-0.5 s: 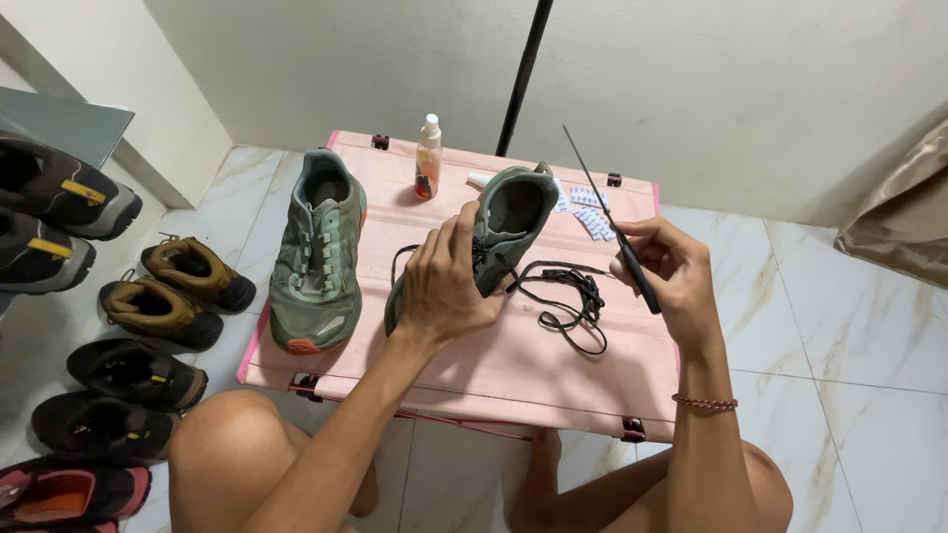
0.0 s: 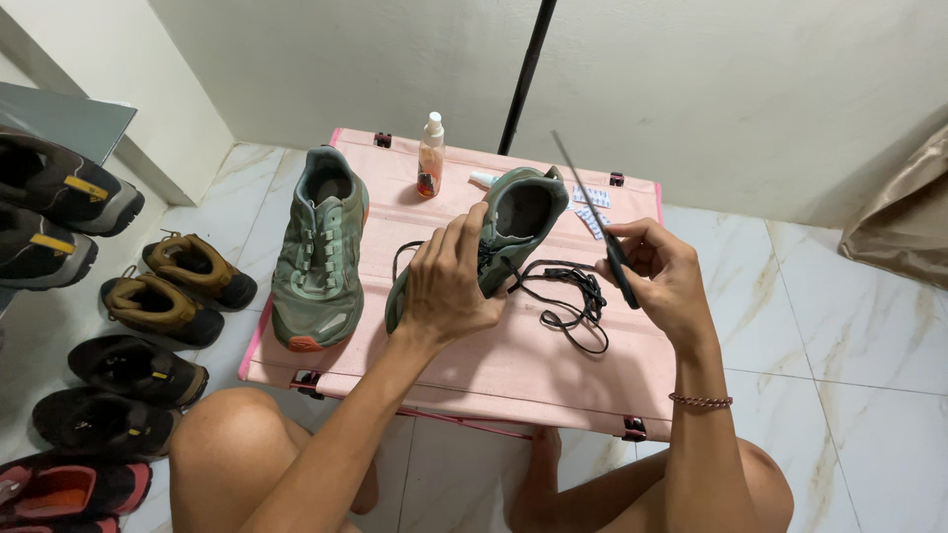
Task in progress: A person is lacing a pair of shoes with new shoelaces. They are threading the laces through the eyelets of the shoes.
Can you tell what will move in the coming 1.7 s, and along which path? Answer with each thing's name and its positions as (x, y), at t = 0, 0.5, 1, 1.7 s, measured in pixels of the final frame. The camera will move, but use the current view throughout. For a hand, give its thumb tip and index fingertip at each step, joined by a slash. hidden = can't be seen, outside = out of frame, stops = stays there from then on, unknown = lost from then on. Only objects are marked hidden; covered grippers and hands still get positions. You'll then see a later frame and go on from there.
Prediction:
green sneaker with black lace: (489, 240) (473, 237) (473, 241) (475, 264)
black-handled scissors: (607, 235) (602, 231) (597, 233) (566, 248)
left hand: (496, 285)/(485, 201) (469, 265)/(489, 201) (465, 260)/(489, 206) (487, 293)/(480, 220)
right hand: (595, 267)/(607, 233) (621, 271)/(620, 230) (621, 274)/(611, 232) (589, 286)/(581, 247)

